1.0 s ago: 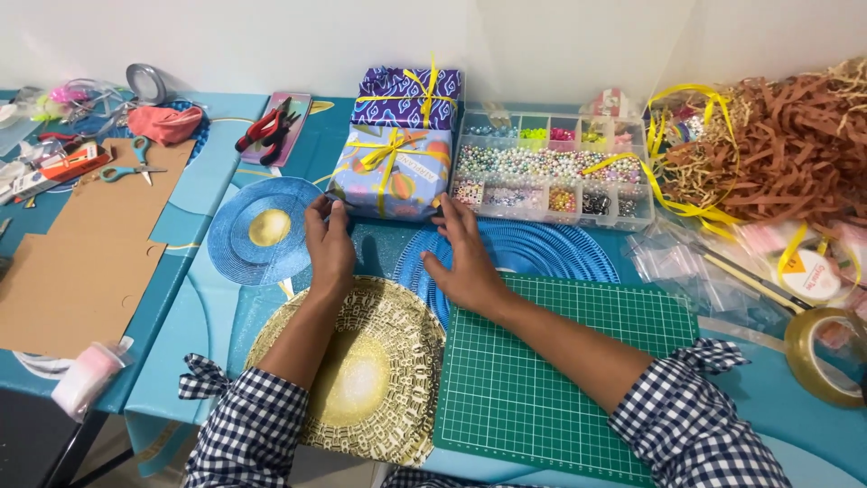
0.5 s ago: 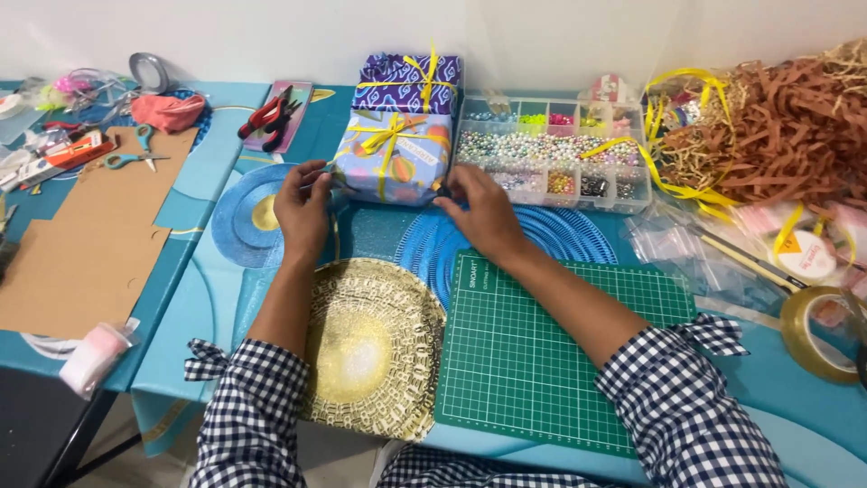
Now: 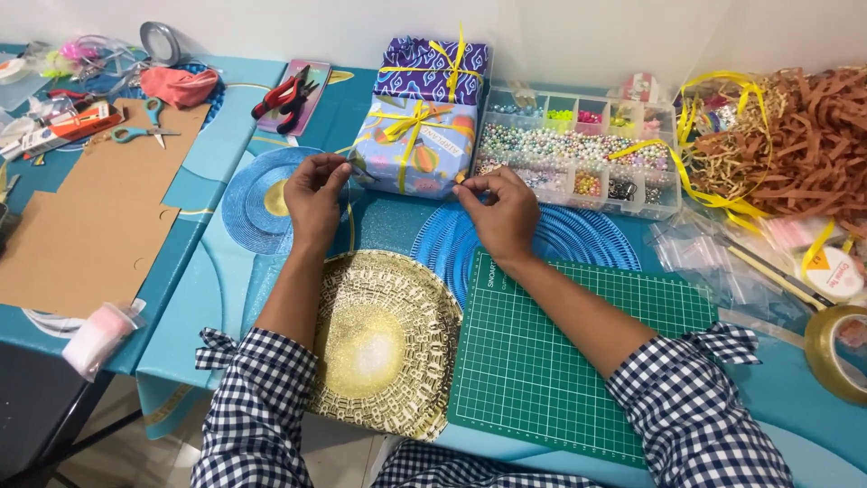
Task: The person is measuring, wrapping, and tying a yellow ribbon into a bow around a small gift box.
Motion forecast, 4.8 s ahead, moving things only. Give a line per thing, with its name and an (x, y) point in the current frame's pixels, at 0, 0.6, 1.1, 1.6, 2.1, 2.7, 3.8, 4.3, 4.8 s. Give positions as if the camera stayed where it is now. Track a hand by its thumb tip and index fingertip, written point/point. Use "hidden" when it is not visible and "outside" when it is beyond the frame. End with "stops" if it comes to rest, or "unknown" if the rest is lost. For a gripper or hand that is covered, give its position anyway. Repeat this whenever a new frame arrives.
left hand: (348, 166)/(345, 160) (346, 166)/(346, 161) (345, 161)/(348, 159) (343, 161)/(347, 162) (313, 160)/(323, 151) (354, 186)/(350, 167) (377, 204)/(342, 171) (507, 291)/(492, 252) (521, 270)/(498, 249)
right hand: (459, 188)/(465, 187) (464, 188)/(467, 192) (471, 177)/(473, 185) (469, 183)/(472, 187) (471, 176)/(486, 178) (452, 193)/(463, 151) (542, 398)/(566, 391) outside outside

